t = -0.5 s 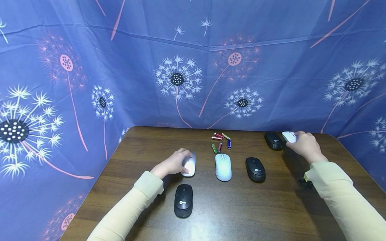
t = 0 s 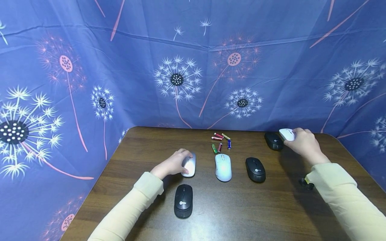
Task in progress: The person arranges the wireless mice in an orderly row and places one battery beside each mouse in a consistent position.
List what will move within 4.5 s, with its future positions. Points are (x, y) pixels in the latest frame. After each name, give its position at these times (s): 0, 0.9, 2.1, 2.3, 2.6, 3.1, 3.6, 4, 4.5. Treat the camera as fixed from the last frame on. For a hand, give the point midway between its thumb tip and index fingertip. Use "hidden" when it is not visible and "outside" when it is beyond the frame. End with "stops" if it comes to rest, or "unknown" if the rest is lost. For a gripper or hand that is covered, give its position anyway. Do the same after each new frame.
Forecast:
slim white wireless mouse: (290, 137) (281, 133) (261, 144) (259, 148) (255, 155) (248, 165) (238, 177) (231, 186) (228, 193)
right hand: (296, 137) (286, 134) (266, 146) (264, 151) (260, 157) (252, 167) (243, 179) (235, 189) (231, 198)

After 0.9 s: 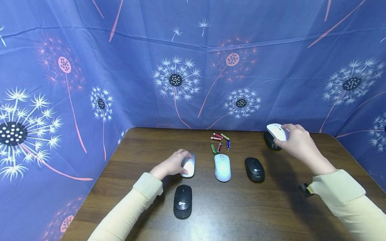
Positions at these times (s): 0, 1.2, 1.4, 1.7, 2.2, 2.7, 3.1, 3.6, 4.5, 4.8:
slim white wireless mouse: (280, 133) (260, 144) (258, 148) (254, 155) (246, 164) (237, 177) (230, 186) (227, 193) (225, 201) (225, 203)
right hand: (285, 134) (265, 146) (263, 151) (258, 157) (251, 167) (242, 179) (234, 189) (230, 198) (227, 205) (226, 207)

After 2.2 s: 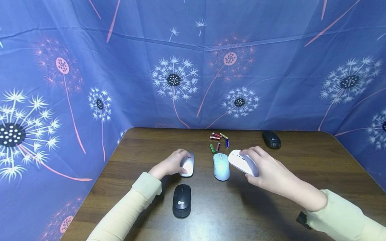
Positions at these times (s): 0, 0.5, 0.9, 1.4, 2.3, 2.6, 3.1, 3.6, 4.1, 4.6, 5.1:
slim white wireless mouse: (244, 163) (235, 175) (228, 185) (226, 192) (224, 200) stops
right hand: (249, 166) (240, 178) (232, 188) (228, 197) (225, 204) (225, 205) (223, 207) (224, 208) (219, 205) stops

